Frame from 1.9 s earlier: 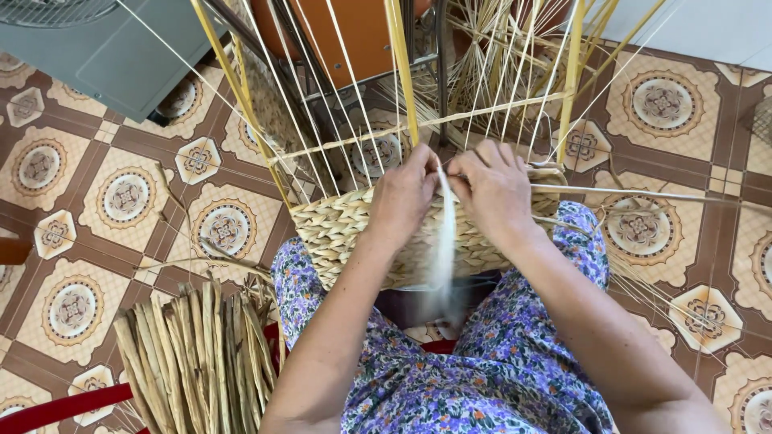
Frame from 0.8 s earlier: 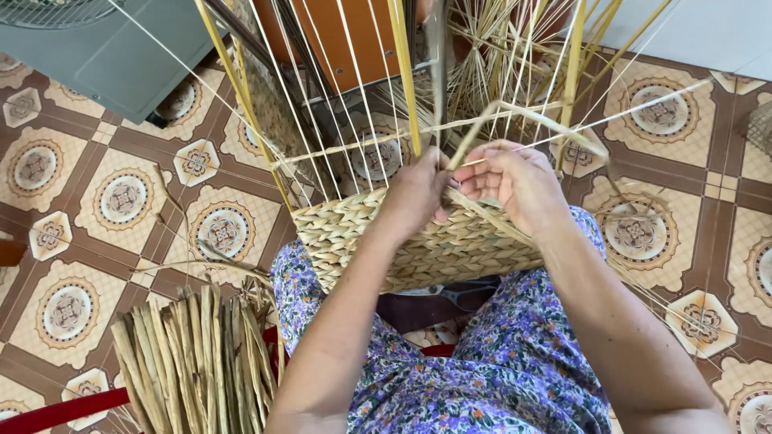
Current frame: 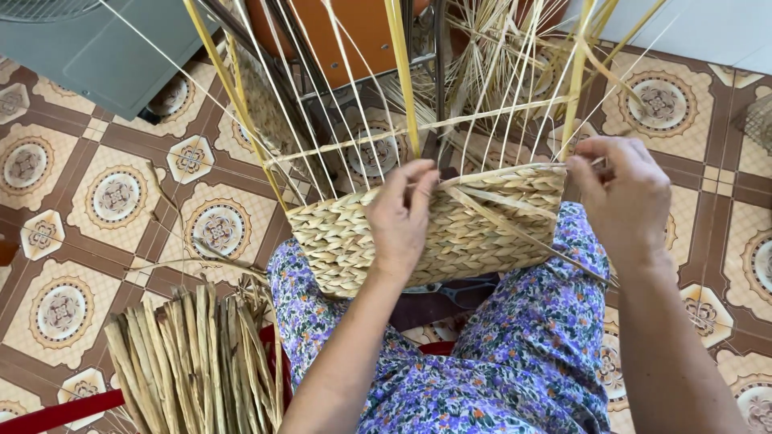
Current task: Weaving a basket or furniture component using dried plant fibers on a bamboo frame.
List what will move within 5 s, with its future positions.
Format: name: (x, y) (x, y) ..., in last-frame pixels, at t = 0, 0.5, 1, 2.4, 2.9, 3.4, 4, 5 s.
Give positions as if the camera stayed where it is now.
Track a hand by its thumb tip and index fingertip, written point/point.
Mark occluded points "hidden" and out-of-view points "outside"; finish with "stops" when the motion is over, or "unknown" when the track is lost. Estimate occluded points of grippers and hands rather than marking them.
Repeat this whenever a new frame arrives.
left hand: (441, 177)/(435, 159) (467, 175)/(469, 177) (465, 179)/(468, 177) (481, 169)/(479, 162) (478, 168)/(472, 163) (490, 176)/(484, 175) (487, 172)/(487, 176) (406, 189)/(407, 179)
right hand: (553, 171)/(564, 163) (505, 188)/(499, 174) (497, 151)/(490, 145) (562, 181)/(573, 176) (549, 193)/(562, 185) (523, 158)/(522, 153) (536, 151)/(518, 150) (445, 316)/(437, 280)

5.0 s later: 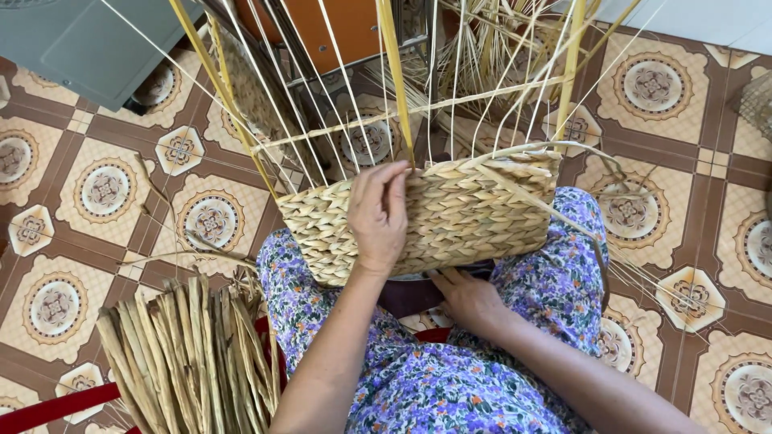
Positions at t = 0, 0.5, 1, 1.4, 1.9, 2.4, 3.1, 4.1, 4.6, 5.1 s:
woven fiber basket on bamboo frame: (417, 217) (422, 218) (419, 222) (413, 225) (412, 225) (414, 227) (416, 226) (417, 231) (419, 230) (409, 231)
long pale dried fiber strand: hidden hidden hidden hidden hidden hidden hidden (192, 285) (469, 209) hidden
left hand: (401, 177)/(402, 167) (289, 219)/(302, 214) (293, 225)/(307, 223) (291, 232)/(301, 228) (294, 231)/(297, 226) (299, 236)/(279, 222) (221, 330)/(199, 335) (191, 312)/(189, 302) (432, 235)/(432, 224) (473, 176)/(468, 166)
right hand: (442, 305)/(433, 270) (444, 294)/(438, 273) (542, 184)/(553, 152) (524, 177)/(524, 153) (519, 181)/(519, 158) (525, 180)/(530, 154) (511, 185)/(508, 172) (519, 185)/(522, 170) (522, 187)/(513, 184) unknown

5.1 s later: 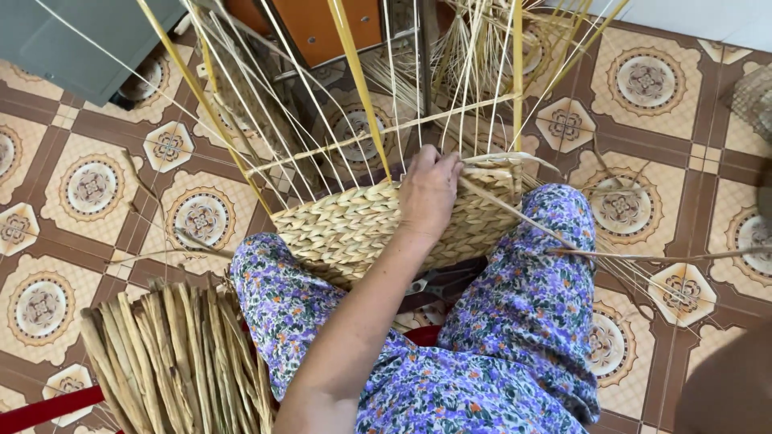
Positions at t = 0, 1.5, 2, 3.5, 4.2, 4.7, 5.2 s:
long pale dried fiber strand: hidden (608, 149) (567, 134) (508, 174) (604, 144) (538, 164) (513, 186)
left hand: (463, 170)/(457, 159) (483, 158)/(478, 159) (468, 158)/(477, 143) (476, 161)/(481, 163) (473, 166)/(476, 157) (496, 165)/(502, 158) (486, 166)/(479, 144)

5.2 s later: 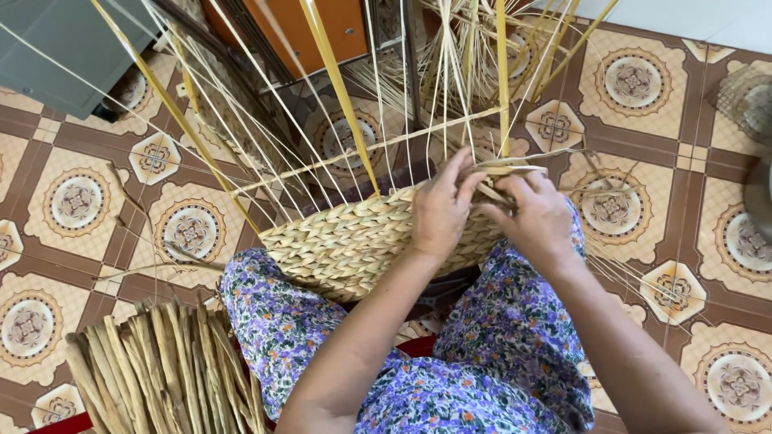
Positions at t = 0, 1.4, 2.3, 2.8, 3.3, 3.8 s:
long pale dried fiber strand: (507, 193) (519, 201) (512, 201) (561, 116) (544, 74) (537, 89)
left hand: (479, 174)/(471, 153) (483, 160)/(490, 158) (497, 174)/(486, 145) (505, 173)/(494, 173) (494, 171)/(490, 164) (495, 158)/(498, 155)
right hand: (491, 199)/(506, 185) (515, 162)/(508, 156) (519, 214)/(526, 187) (538, 160)/(538, 156) (509, 145)/(512, 128) (524, 144)/(518, 126)

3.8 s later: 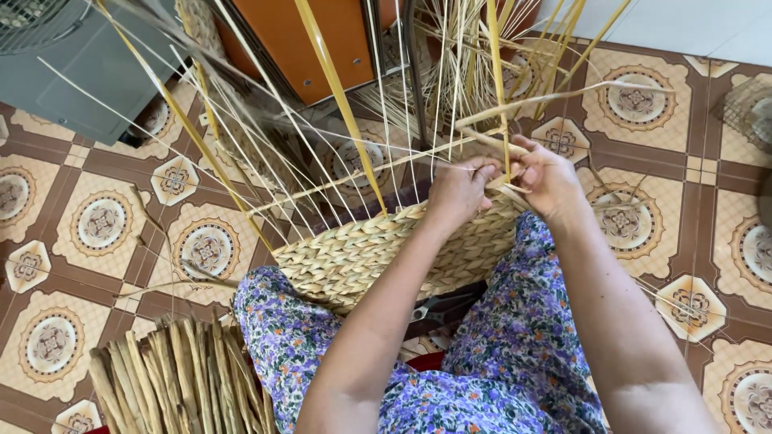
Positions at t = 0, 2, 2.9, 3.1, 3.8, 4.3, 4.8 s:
long pale dried fiber strand: (531, 102) (645, 175) (535, 280) (565, 271) (510, 301) (403, 245) (385, 271)
left hand: (493, 170)/(495, 167) (538, 184)/(534, 181) (491, 180)/(489, 169) (491, 169)/(484, 161) (506, 204)/(496, 189) (474, 267)/(487, 269) (497, 166)/(494, 175)
right hand: (521, 155)/(515, 138) (714, 148)/(704, 124) (507, 177)/(506, 162) (501, 187)/(499, 166) (514, 190)/(508, 172) (493, 172)/(498, 164) (508, 166)/(505, 160)

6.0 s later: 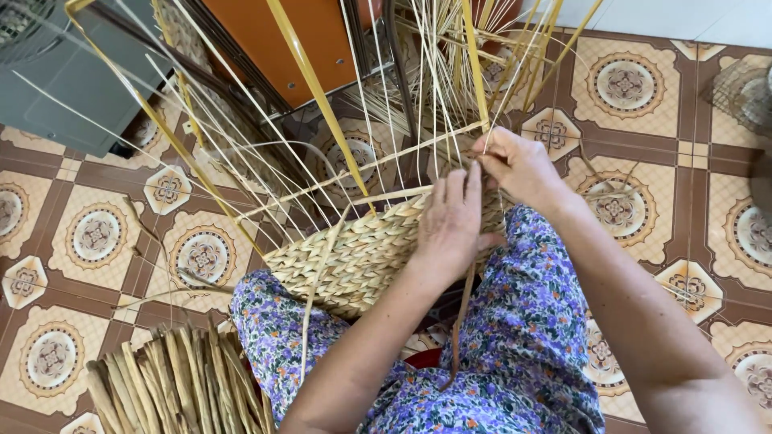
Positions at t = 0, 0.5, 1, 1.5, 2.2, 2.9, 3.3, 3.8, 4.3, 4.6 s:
woven fiber basket on bamboo frame: (384, 253) (386, 249) (384, 254) (385, 252) (392, 253) (394, 256) (400, 254) (407, 245) (407, 248) (389, 259)
long pale dried fiber strand: (344, 215) (346, 219) (350, 191) (358, 222) (328, 212) (371, 264) (350, 274) (360, 266) (362, 270) (362, 263)
left hand: (458, 207)/(453, 179) (445, 184)/(437, 179) (474, 178)/(474, 182) (428, 211)/(416, 214) (410, 287)/(410, 277) (355, 288)/(375, 277) (272, 328)/(303, 331) (206, 336)/(205, 335) (158, 346)/(153, 339) (35, 337)/(58, 318)
right hand: (483, 159)/(482, 153) (466, 176)/(467, 163) (476, 168)/(471, 161) (467, 172)/(468, 165) (472, 162)/(477, 161) (471, 161)/(475, 160) (471, 158)/(476, 156) (477, 154)/(479, 155) (478, 154)/(479, 154) (473, 160)/(477, 157)

